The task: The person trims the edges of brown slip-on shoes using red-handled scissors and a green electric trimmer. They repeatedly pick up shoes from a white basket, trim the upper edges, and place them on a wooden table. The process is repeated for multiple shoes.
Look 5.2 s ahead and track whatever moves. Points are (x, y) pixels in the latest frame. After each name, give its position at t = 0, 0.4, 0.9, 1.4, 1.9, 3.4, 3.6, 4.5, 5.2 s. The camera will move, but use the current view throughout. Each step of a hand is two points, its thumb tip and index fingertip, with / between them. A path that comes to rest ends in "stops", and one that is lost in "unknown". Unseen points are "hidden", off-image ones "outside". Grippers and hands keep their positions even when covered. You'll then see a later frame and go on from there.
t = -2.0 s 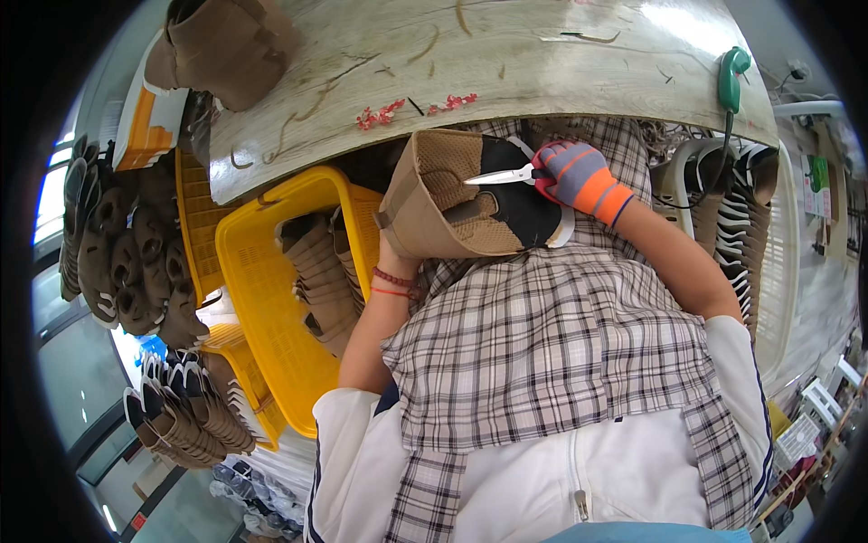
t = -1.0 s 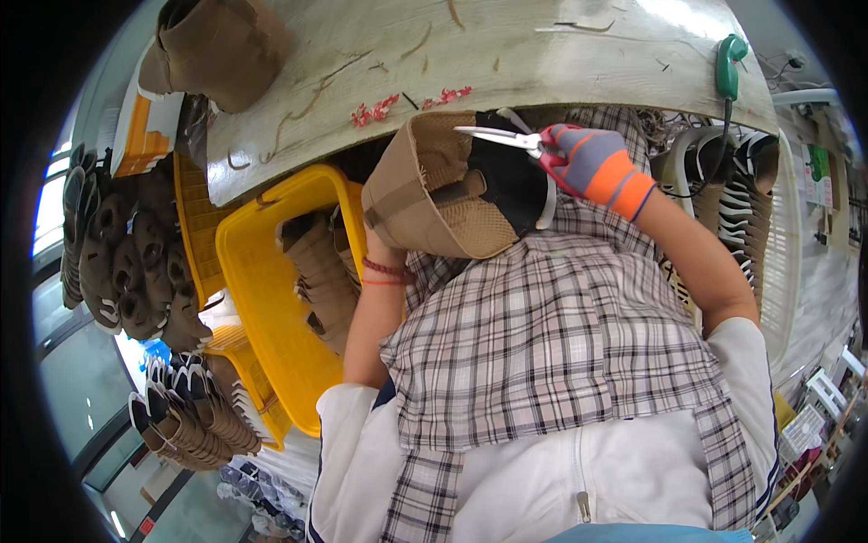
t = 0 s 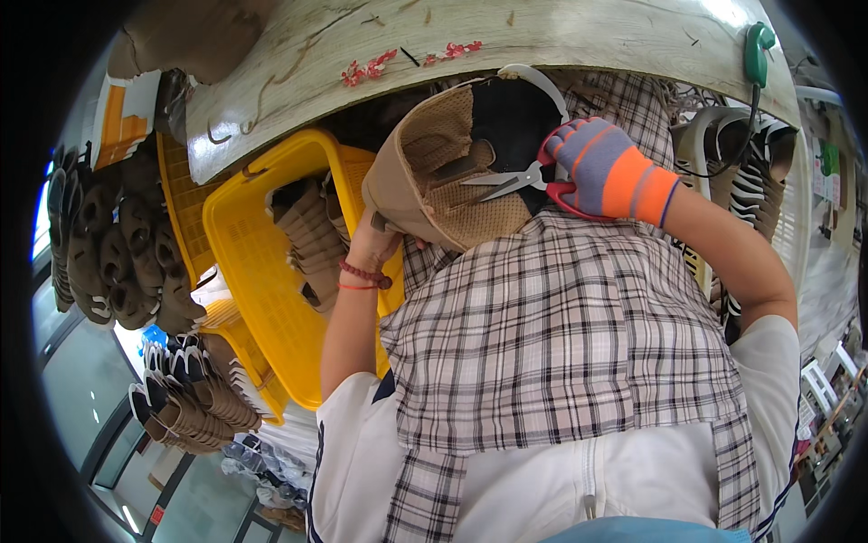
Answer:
red-handled scissors: (532, 176) (539, 174) (479, 172) (541, 155) (524, 163) (534, 138) (530, 138) (514, 140) (503, 152)
left hand: (427, 208)/(414, 200) (425, 209)/(417, 198) (414, 208)/(414, 195) (423, 209)/(423, 190) (424, 211)/(424, 190) (406, 162)/(406, 141) (408, 164)/(408, 143) (388, 148)/(400, 124) (396, 144)/(403, 129)
right hand: (558, 183)/(558, 153) (569, 188)/(572, 164) (513, 165)/(510, 146) (568, 162)/(569, 130) (540, 178)/(551, 139) (534, 139)/(574, 177) (529, 149)/(576, 164) (503, 150)/(561, 181) (510, 172)/(548, 186)

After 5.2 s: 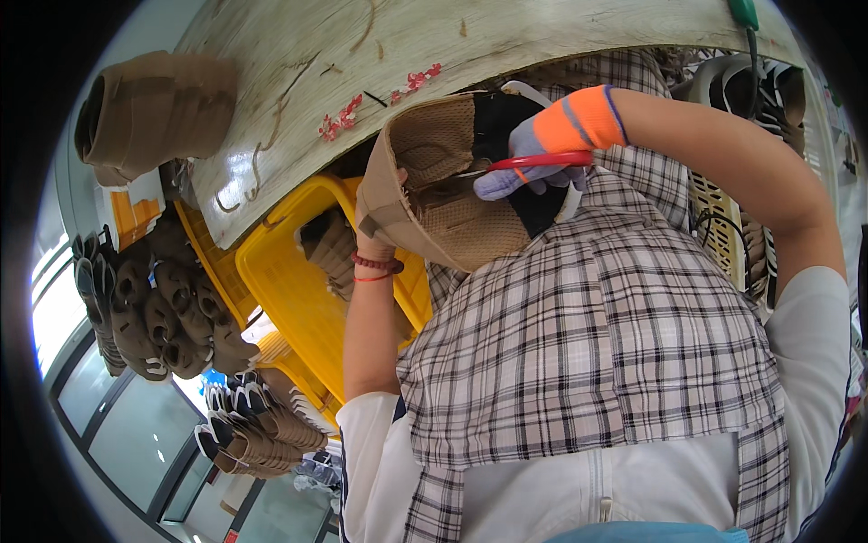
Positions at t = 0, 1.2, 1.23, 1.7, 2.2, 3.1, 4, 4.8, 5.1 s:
red-handled scissors: (494, 167) (579, 166) (585, 161) (586, 138) (586, 148) (662, 54) (731, 154) (700, 46) outside
brown shoe upper: (450, 179) (410, 203) (400, 212) hidden (118, 148) (123, 152) (114, 146) stops
left hand: (393, 176)/(396, 159) (368, 197)/(372, 165) (365, 200)/(369, 163) unknown
right hand: (504, 187)/(548, 190) (595, 173)/(602, 181) (598, 169)/(602, 180) (592, 129)/(587, 169) (600, 150)/(594, 188) (649, 66)/(650, 64) (703, 148)/(703, 148) (675, 57)/(702, 66) outside

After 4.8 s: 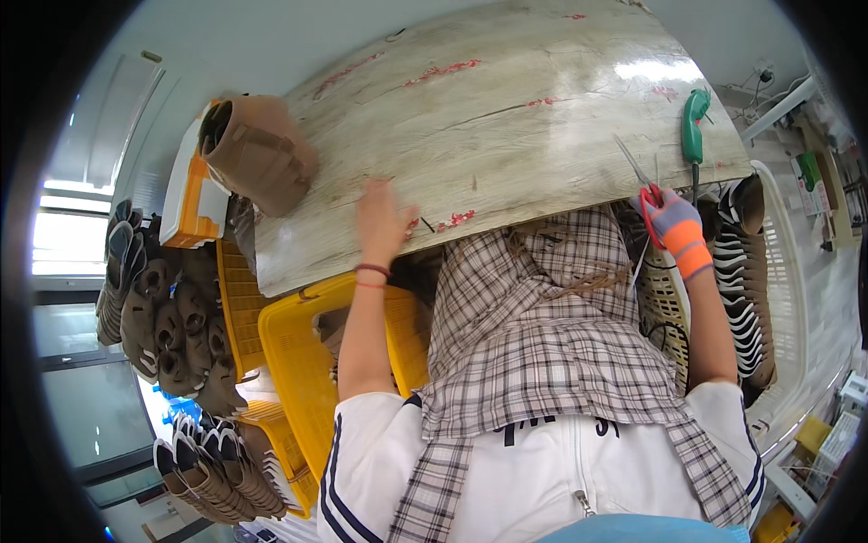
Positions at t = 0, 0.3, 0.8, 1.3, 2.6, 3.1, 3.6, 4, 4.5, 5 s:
red-handled scissors: (647, 187) (604, 141) (649, 128) stops
stack of nested brown shoe uppers: hidden hidden (768, 365) (768, 365) (767, 361) (768, 366) (780, 356) (779, 358) (771, 368) (785, 378)
left hand: (406, 204)/(387, 178) (480, 227)/(486, 208) (501, 257)/(514, 238) (494, 262)/(501, 246) (489, 264)/(473, 243) (418, 276)/(414, 259) (449, 276)/(437, 259) (437, 275)/(427, 259) (454, 274)/(443, 260) (467, 279)/(459, 269)
right hand: (634, 198)/(656, 201) (600, 143)/(615, 153) (676, 201)/(688, 188) (695, 317)/(694, 323) (745, 356)/(760, 382) (751, 370)/(755, 379) (762, 361)/(770, 359) (761, 353)/(772, 377) (745, 370)/(757, 373) (768, 377)/(774, 378)

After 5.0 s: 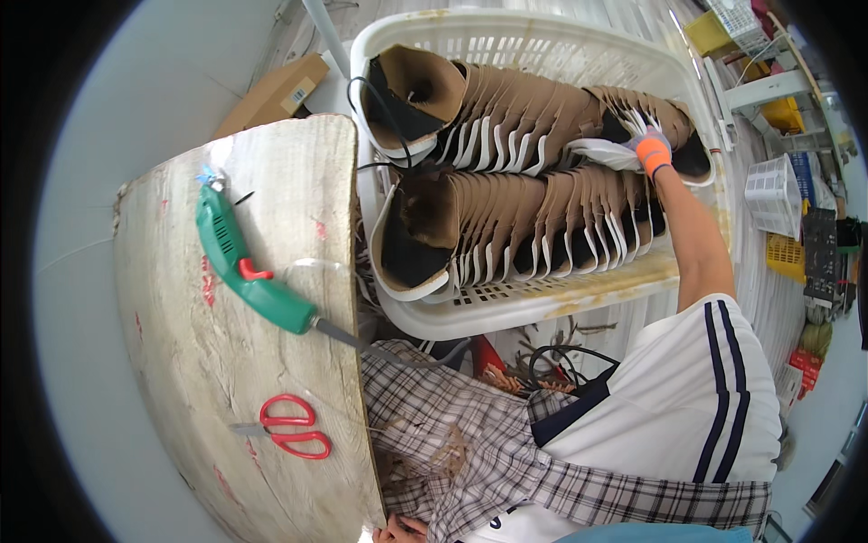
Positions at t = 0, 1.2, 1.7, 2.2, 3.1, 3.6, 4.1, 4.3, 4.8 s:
green electric trimmer: (244, 266) (244, 266) (244, 266) (244, 266) (241, 195) (277, 125) (305, 304) (329, 464) (380, 507)
stack of nested brown shoe uppers: (643, 126) (521, 220) (339, 539) (287, 517) (252, 533) outside stops
brown shoe upper: hidden hidden hidden (279, 496) (265, 496) (279, 536) outside outside (341, 535)
brown shoe upper: hidden hidden hidden hidden hidden hidden outside outside (305, 532)
left hand: (400, 516)/(392, 517) (340, 496)/(329, 492) (266, 542)/(247, 539) (308, 504)/(293, 495) (285, 507)/(279, 498) (303, 533)/(296, 532) outside outside outside
right hand: (626, 144)/(632, 133) (638, 277)/(632, 264) (298, 469)/(275, 479) (232, 343)/(224, 324) (233, 231)/(251, 134) (251, 160)/(256, 113) (303, 333)/(316, 301) (365, 481)/(333, 462) (413, 506)/(375, 525)

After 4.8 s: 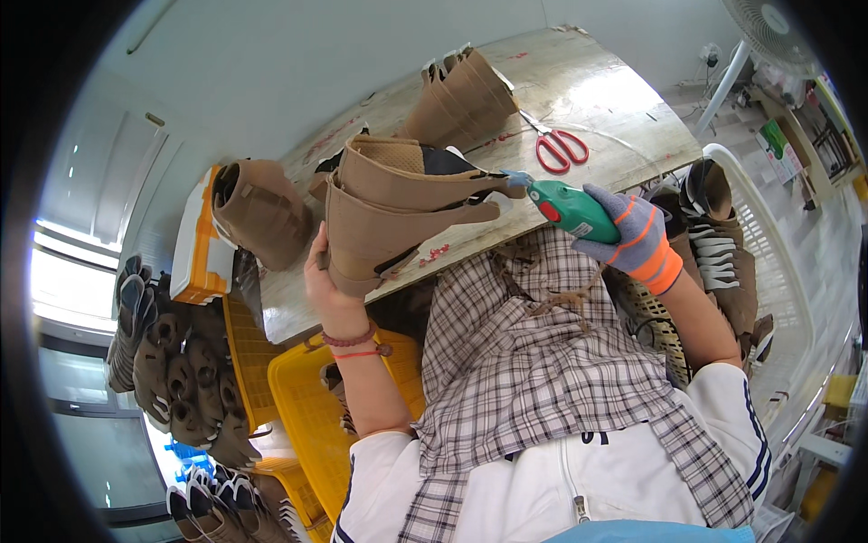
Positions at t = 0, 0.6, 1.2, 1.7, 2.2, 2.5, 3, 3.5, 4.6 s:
green electric trimmer: (570, 210) (559, 195) (530, 169) (546, 152) (614, 124) (625, 155) (572, 177) (541, 189) (552, 134)
brown shoe upper: (382, 236) (419, 220) (404, 201) (408, 192) (462, 196) (485, 162) (356, 170) (375, 179) (397, 140)
brown shoe upper: (407, 174) (443, 174) (425, 145) (431, 130) (492, 130) (521, 163) (500, 209) stops
left hand: (319, 230)/(328, 214) (355, 218)/(371, 202) (389, 234)/(372, 206) (442, 256)/(428, 233) (460, 288)/(477, 262) (476, 236)/(481, 216) (284, 196)/(291, 177) (310, 191)/(322, 177) (410, 199)/(389, 168)
right hand: (579, 243)/(591, 187) (563, 254)/(573, 197) (535, 246)/(540, 197) (532, 226)/(539, 193) (560, 194)/(562, 182) (601, 189)/(607, 183) (567, 231)/(577, 189) (543, 247)/(551, 188) (517, 229)/(527, 174)

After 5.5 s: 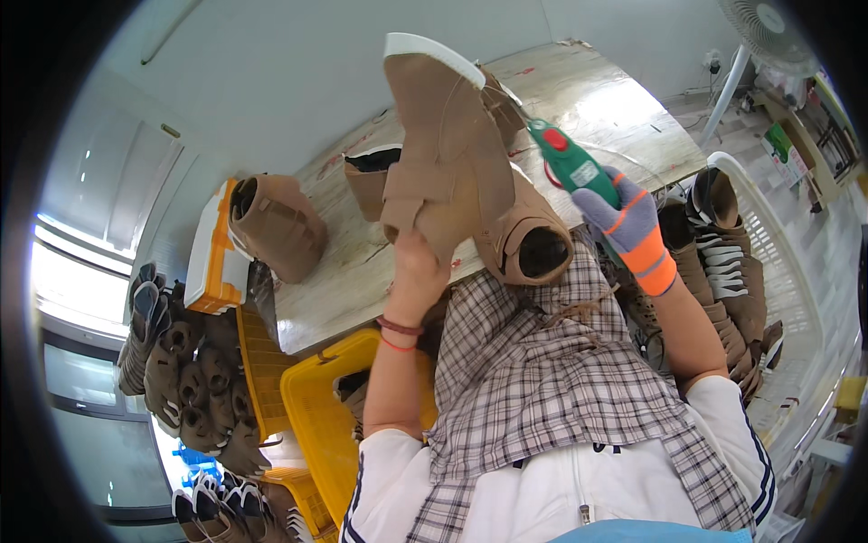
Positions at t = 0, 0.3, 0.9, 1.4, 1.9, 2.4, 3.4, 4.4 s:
green electric trimmer: (572, 166) (637, 158) (591, 187) (538, 208) (543, 226) (518, 227) (522, 158) (570, 186)
stack of nested brown shoe uppers: (499, 109) (499, 109) (499, 109) (499, 109) (499, 109) (499, 109) (499, 109) (464, 121)
brown shoe upper: (443, 149) (529, 94) (644, 122) stops
brown shoe upper: (370, 181) (370, 181) (374, 178) (368, 189) (403, 181) (414, 174) (425, 146) (361, 175)
left hand: (453, 244)/(461, 225) (507, 135)/(511, 130) (350, 188)/(354, 183) (294, 204)/(305, 187) (324, 192)/(340, 176) (347, 192)/(361, 169) (455, 230)/(457, 216) (442, 157)/(433, 152)
right hand: (577, 194)/(581, 178) (635, 175)/(636, 179) (590, 207)/(599, 195) (546, 242)/(558, 187) (548, 262)/(560, 205) (527, 268)/(532, 208) (523, 198)/(533, 168) (570, 206)/(578, 196)

